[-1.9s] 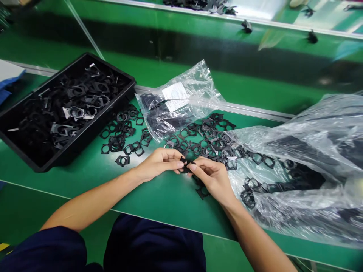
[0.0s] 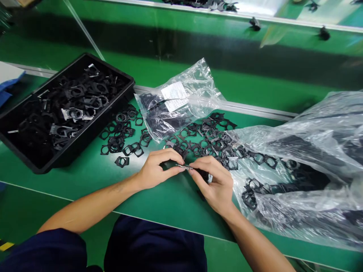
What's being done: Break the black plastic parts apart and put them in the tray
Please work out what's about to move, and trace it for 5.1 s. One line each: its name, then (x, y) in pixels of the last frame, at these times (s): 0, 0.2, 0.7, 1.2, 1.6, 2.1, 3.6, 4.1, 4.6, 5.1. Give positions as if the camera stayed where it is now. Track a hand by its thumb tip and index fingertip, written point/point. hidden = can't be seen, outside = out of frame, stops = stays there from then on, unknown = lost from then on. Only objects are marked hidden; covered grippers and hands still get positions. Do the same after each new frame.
black plastic ring part: hidden hidden hidden (183, 161) (184, 167) (189, 167) (185, 167) (186, 167) (186, 166) (188, 165)
left hand: (183, 166)/(183, 166) (185, 168)/(186, 167) (92, 88)/(89, 84) (139, 126)/(141, 122) (143, 131)/(145, 134) (187, 162)/(186, 166) (183, 161)/(185, 162) (184, 164)/(183, 158) (184, 163)/(180, 163) (179, 161)/(186, 163)
right hand: (190, 169)/(186, 167) (189, 168)/(185, 169) (186, 162)/(179, 155) (189, 161)/(185, 155) (191, 167)/(186, 168) (191, 166)/(190, 161) (184, 172)/(189, 171) (188, 166)/(186, 171) (191, 166)/(188, 169) (195, 159)/(193, 166)

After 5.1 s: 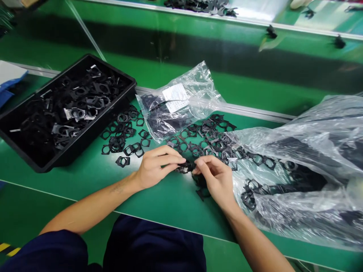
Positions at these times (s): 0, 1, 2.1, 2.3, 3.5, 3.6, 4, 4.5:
left hand: (180, 161)/(187, 162) (181, 164)/(183, 165) (185, 162)/(181, 161) stops
right hand: (196, 159)/(194, 166) (193, 169)/(191, 171) (190, 164)/(187, 166) (190, 164)/(191, 168) (190, 163)/(192, 167) (191, 163)/(192, 169) (190, 162)/(185, 159) (190, 163)/(187, 167)

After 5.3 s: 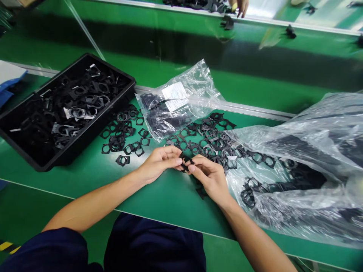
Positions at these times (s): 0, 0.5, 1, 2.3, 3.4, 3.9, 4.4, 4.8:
left hand: (186, 160)/(183, 156) (186, 160)/(182, 157) (187, 163)/(184, 160) (186, 166)/(187, 166) (188, 157)/(183, 157) (187, 154)/(180, 159) (181, 160)/(180, 161) (180, 160)/(180, 162)
right hand: (188, 164)/(187, 168) (190, 162)/(188, 170) (191, 162)/(189, 169) (191, 161)/(185, 166) (190, 161)/(193, 162) (193, 157)/(190, 164) (191, 163)/(189, 162) (192, 165)/(191, 164)

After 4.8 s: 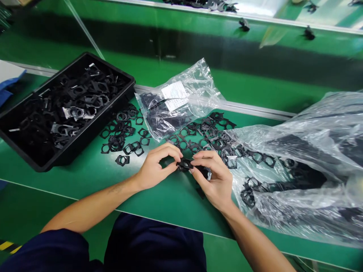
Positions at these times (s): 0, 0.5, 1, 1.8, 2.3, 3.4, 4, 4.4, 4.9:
black plastic ring part: hidden hidden (185, 166) (194, 159) (185, 162) (186, 163) (186, 162) (187, 160) (189, 161)
black plastic frame piece: hidden hidden hidden (151, 138) (182, 162) (184, 163) (184, 162) (186, 160) (187, 161)
left hand: (180, 160)/(179, 163) (184, 162)/(187, 164) (61, 73)/(68, 73) (150, 136)/(151, 135) (187, 156)/(183, 155) (184, 157)/(181, 157) (183, 155)/(179, 157) (185, 157)/(180, 159) (185, 159)/(184, 159)
right hand: (191, 165)/(191, 165) (192, 164)/(190, 164) (184, 168)/(182, 172) (193, 160)/(194, 156) (184, 171)/(186, 157) (186, 167)/(191, 163) (186, 166)/(190, 162) (187, 164)/(190, 160) (190, 163)/(191, 160)

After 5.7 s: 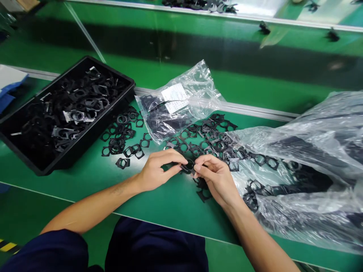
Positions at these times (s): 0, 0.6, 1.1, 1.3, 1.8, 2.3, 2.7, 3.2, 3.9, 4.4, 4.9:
left hand: (182, 163)/(188, 163) (184, 164)/(184, 163) (185, 165)/(185, 164) (186, 162)/(182, 161) (189, 167)/(186, 164) (185, 173)/(185, 170) (188, 165)/(184, 165) (188, 162)/(182, 161) (188, 164)/(189, 159) (189, 166)/(183, 160) (188, 165)/(184, 162)
right hand: (192, 163)/(196, 163) (192, 167)/(191, 168) (194, 166)/(193, 167) (190, 164)/(190, 167) (189, 165)/(195, 173) (189, 168)/(194, 175) (191, 164)/(196, 172) (190, 163)/(194, 170) (187, 165)/(187, 170) (189, 164)/(188, 167) (190, 166)/(188, 171)

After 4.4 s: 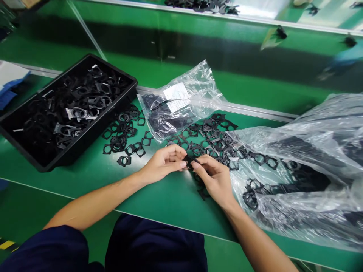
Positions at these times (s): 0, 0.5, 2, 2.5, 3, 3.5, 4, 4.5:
black plastic ring part: (189, 161) (188, 163) (189, 168) (187, 168) (187, 165) (188, 163) (189, 166) (188, 167)
black plastic frame piece: (188, 161) (186, 163) (187, 168) (186, 168) (186, 165) (187, 163) (188, 166) (186, 167)
left hand: (190, 164)/(184, 159) (189, 163)/(185, 161) (187, 171)/(186, 168) (188, 168)/(186, 167) (188, 165)/(185, 162) (189, 161)/(185, 160) (181, 162)/(185, 164) (181, 163)/(180, 166)
right hand: (190, 162)/(189, 166) (190, 165)/(189, 169) (190, 166)/(191, 176) (190, 165)/(191, 177) (189, 167)/(191, 166) (189, 163)/(189, 161) (192, 168)/(190, 164) (192, 170)/(193, 167)

